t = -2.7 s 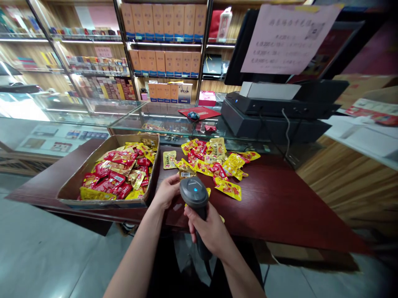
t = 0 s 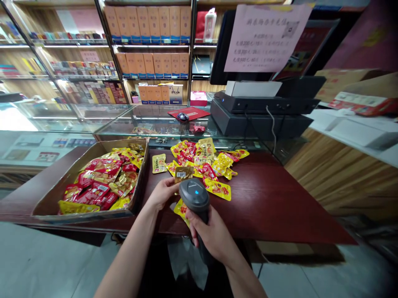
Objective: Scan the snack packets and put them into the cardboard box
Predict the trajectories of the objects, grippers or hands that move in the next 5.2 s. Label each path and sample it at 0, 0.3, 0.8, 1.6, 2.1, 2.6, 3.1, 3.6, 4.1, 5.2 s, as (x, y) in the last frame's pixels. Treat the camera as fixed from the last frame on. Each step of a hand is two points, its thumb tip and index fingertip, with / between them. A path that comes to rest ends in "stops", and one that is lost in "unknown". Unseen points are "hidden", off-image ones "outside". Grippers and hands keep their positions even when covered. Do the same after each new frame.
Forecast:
black barcode scanner: (195, 199) (194, 199) (194, 196) (192, 162) (204, 164) (200, 169) (195, 175) (187, 181) (186, 179) (178, 176)
yellow snack packet: (172, 167) (172, 167) (172, 167) (172, 167) (179, 170) (170, 163) (173, 157) (176, 150) (177, 149) hidden
left hand: (186, 185)/(187, 181) (186, 185)/(188, 181) (185, 182)/(187, 179) (150, 148)/(148, 142) (177, 185)/(180, 166) (171, 169)/(170, 166) (178, 164)/(179, 163) (180, 154)/(179, 152) (181, 153)/(180, 151) (112, 139)/(105, 134)
right hand: (186, 209)/(188, 211) (185, 208)/(188, 211) (185, 206)/(188, 208) (184, 169)/(188, 176) (196, 171)/(199, 177) (192, 178)/(196, 182) (187, 184)/(189, 183) (179, 190)/(183, 189) (178, 190)/(182, 189) (169, 187)/(174, 186)

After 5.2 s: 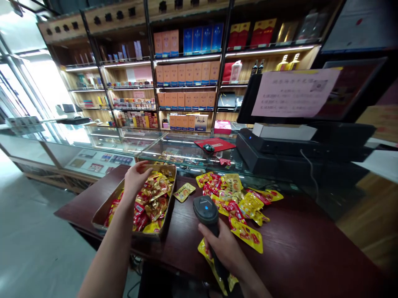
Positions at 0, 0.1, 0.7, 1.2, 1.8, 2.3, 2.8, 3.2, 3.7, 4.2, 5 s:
black barcode scanner: (206, 213) (205, 213) (228, 194) (216, 176) (213, 177) (213, 177) (213, 177) (218, 174) (238, 167) (238, 166) (233, 167)
pale gold snack packet: (184, 192) (184, 192) (190, 188) (194, 179) (198, 178) (197, 177) (181, 164) hidden hidden hidden hidden
yellow snack packet with red picture: (205, 248) (205, 248) (205, 248) (205, 248) (205, 248) (205, 248) (205, 248) (205, 248) (205, 248) (205, 248) (204, 219)
large gold snack packet: (221, 278) (221, 278) (221, 278) (221, 278) (221, 278) (221, 278) (221, 278) (221, 278) (221, 278) (221, 278) (218, 254)
long yellow snack packet: (248, 235) (248, 235) (248, 235) (248, 235) (248, 235) (248, 235) (248, 235) (248, 235) (248, 235) (237, 227) hidden
left hand: (155, 169)/(150, 163) (155, 170)/(151, 164) (194, 198)/(190, 191) (194, 178)/(193, 179) (198, 177)/(195, 176) (198, 177)/(195, 175) (180, 165)/(176, 163) (159, 160)/(155, 158) (231, 211)/(231, 190) (235, 235)/(241, 217) (218, 255)/(230, 236)
right hand: (199, 223)/(202, 223) (198, 222)/(201, 223) (222, 201)/(224, 201) (212, 180)/(213, 188) (211, 184)/(211, 185) (210, 185)/(209, 183) (210, 184)/(211, 185) (215, 181)/(217, 184) (234, 172)/(234, 177) (234, 172)/(233, 176) (229, 174)/(230, 179)

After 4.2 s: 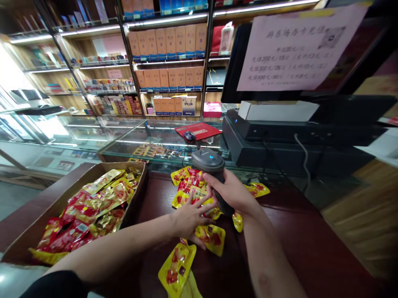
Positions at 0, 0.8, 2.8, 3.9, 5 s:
black barcode scanner: (209, 165) (201, 167) (163, 191) (161, 190) (177, 178)
yellow snack packet with red picture: (177, 266) (175, 227) (151, 166) hidden hidden
large gold snack packet: (190, 288) (189, 267) (155, 212) (155, 212) (162, 212)
left hand: (206, 249)/(217, 222) (181, 282)/(200, 252) (147, 162)/(146, 165) (75, 166)/(73, 164) (162, 214)/(167, 203)
right hand: (201, 174)/(203, 177) (193, 179)/(198, 183) (153, 202)/(157, 201) (151, 203)/(161, 206) (169, 186)/(176, 191)

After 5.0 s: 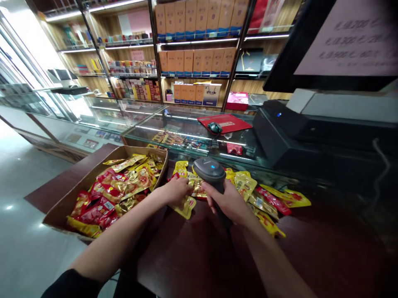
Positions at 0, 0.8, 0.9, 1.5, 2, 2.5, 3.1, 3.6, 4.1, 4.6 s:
black barcode scanner: (210, 174) (180, 198) (180, 197) (179, 198) (179, 197) (186, 191) (203, 181) (212, 173) (203, 177) (203, 177)
large gold snack packet: (183, 204) (172, 168) (172, 169) (172, 168) (174, 168) (148, 157) (123, 180) (95, 204) stops
yellow snack packet: (180, 169) (180, 169) (180, 169) (180, 169) (180, 169) (180, 169) (180, 169) (180, 169) (184, 168) (184, 160)
left hand: (184, 207)/(189, 196) (175, 165)/(171, 159) (176, 165)/(171, 159) (177, 164)/(171, 160) (175, 164)/(172, 160) (149, 152)/(145, 149) (141, 151)/(136, 150) (186, 169)/(183, 166) (186, 171)/(181, 166) (189, 166)/(186, 164)
right hand: (200, 182)/(206, 187) (173, 213)/(178, 210) (172, 213)/(178, 211) (171, 212)/(177, 211) (171, 213)/(177, 212) (177, 207)/(184, 207) (191, 194)/(200, 200) (201, 183)/(207, 187) (195, 188)/(200, 189) (193, 189)/(200, 191)

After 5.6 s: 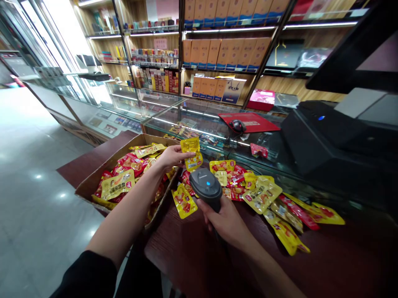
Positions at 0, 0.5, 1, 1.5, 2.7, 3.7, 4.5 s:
black barcode scanner: (214, 184) (207, 188) (210, 187) (213, 184) (239, 172) (234, 174) (234, 174)
yellow snack packet: (192, 154) (192, 154) (181, 146) hidden hidden hidden hidden
yellow snack packet: (223, 166) (223, 166) (223, 166) hidden hidden (207, 160) (208, 162)
left hand: (197, 154)/(195, 152) (197, 155)/(195, 153) (186, 145)/(183, 142) (142, 132)/(137, 124) (199, 192)/(203, 181) (209, 161)/(205, 158) (210, 163)/(207, 159)

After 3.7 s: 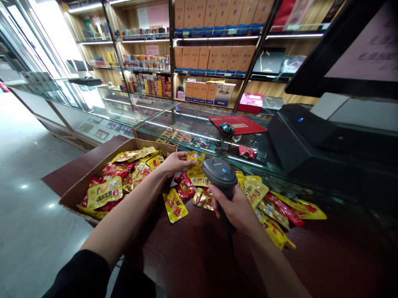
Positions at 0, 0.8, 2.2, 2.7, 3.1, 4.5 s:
black barcode scanner: (220, 175) (220, 176) (226, 178) (229, 172) (227, 172) (209, 181)
red snack packet: (185, 186) (185, 186) (185, 186) (188, 189) (189, 175) (190, 152)
left hand: (198, 164)/(194, 160) (199, 166)/(197, 161) (179, 154)/(177, 148) (185, 187)/(190, 184) (186, 180)/(190, 181) (194, 154)/(193, 153)
right hand: (208, 184)/(212, 193) (208, 184)/(213, 197) (213, 188)/(217, 200) (217, 180)/(221, 191) (215, 180)/(218, 189) (201, 193)/(206, 198)

